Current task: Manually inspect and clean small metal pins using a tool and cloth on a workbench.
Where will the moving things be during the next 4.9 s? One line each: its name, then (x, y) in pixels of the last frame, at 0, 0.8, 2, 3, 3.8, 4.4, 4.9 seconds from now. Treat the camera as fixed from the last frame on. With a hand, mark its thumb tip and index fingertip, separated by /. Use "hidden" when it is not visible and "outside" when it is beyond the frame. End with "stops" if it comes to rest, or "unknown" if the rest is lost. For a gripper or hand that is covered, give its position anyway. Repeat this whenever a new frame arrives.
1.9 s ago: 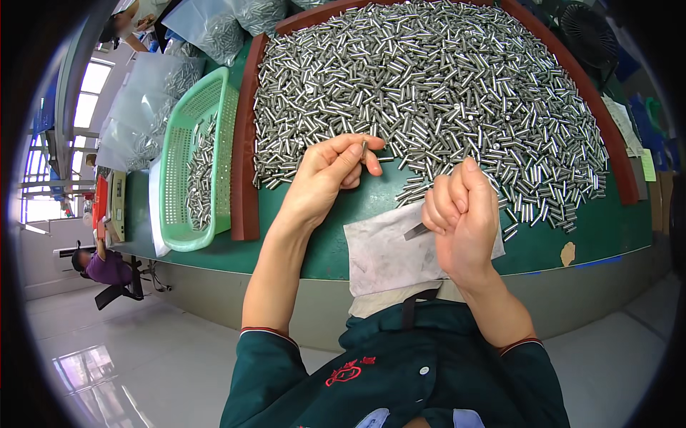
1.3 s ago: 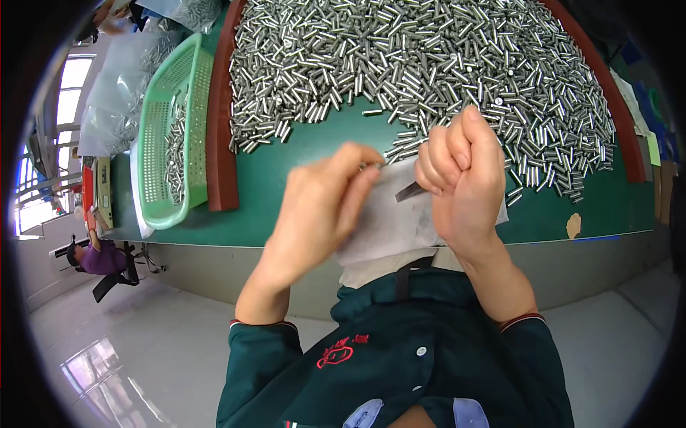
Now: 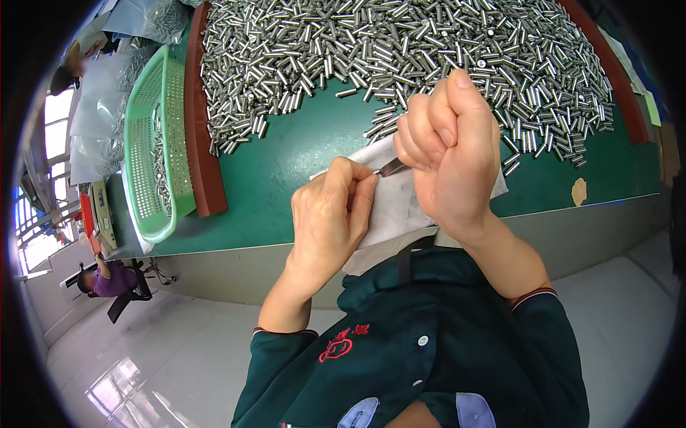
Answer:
small steel pin: (345, 93) (345, 93) (335, 98) (287, 107) hidden hidden hidden
left hand: (367, 182)/(356, 184) (369, 178)/(359, 172) (334, 102)/(334, 106) (274, 75)/(293, 97) (312, 98)/(305, 94) (307, 87)/(326, 95) (272, 75)/(290, 104)

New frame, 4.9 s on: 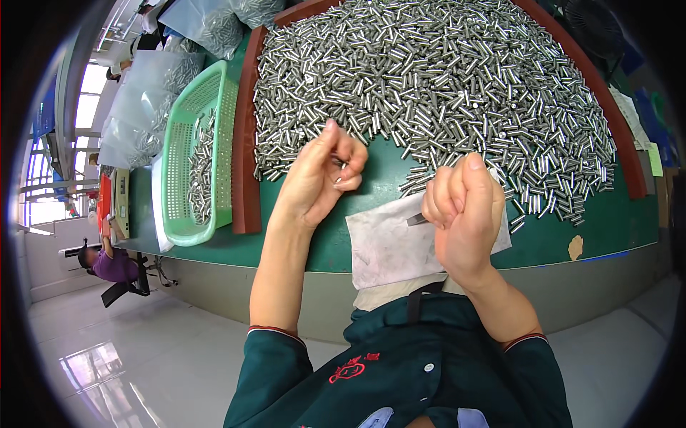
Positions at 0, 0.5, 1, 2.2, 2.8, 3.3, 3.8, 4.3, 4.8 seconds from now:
small steel pin: hidden hidden hidden hidden (385, 187) (401, 220) stops
left hand: (329, 123)/(341, 152) (368, 142)/(345, 146) (364, 140)/(358, 138) unknown

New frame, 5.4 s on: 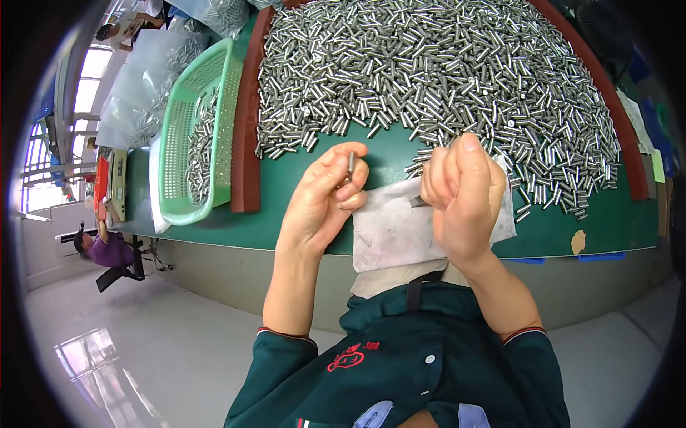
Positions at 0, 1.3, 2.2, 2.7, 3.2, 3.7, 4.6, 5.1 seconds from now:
left hand: (337, 154)/(357, 154) (354, 135)/(351, 129) (344, 122)/(364, 120) (373, 138)/(362, 139) (366, 127)/(368, 128) (357, 125)/(368, 121) (373, 126)/(366, 121) (362, 126)/(365, 124)

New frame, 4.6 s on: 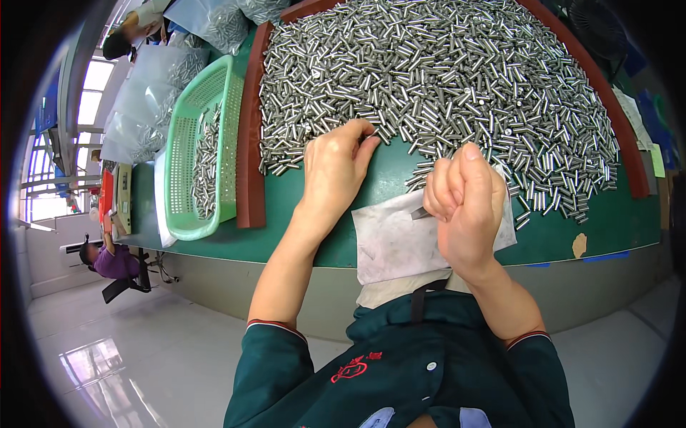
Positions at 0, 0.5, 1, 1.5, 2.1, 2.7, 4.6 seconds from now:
small steel pin: hidden (386, 145) (386, 145) (379, 148) (370, 152) hidden hidden
left hand: (370, 140)/(364, 136) (360, 142)/(363, 140) (355, 135)/(369, 134) (387, 147)/(370, 145) (362, 142)/(371, 146) (354, 125)/(348, 141) (358, 131)/(355, 140)

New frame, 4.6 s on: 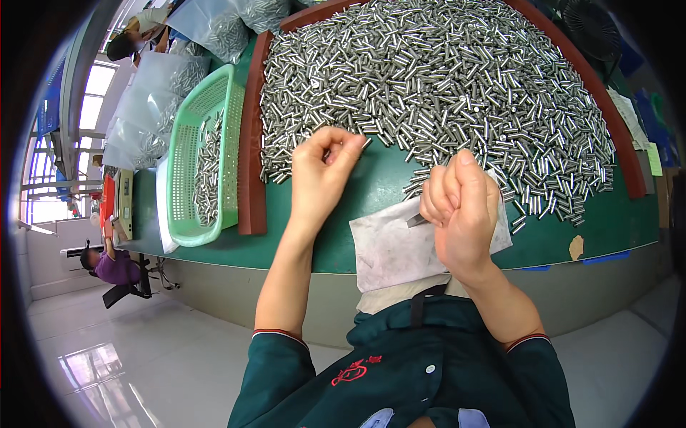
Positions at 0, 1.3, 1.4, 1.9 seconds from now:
small steel pin: hidden (362, 148) (340, 151) hidden
left hand: (356, 140)/(353, 149) (350, 140)/(366, 143) (318, 126)/(344, 140) (355, 160)/(344, 160)

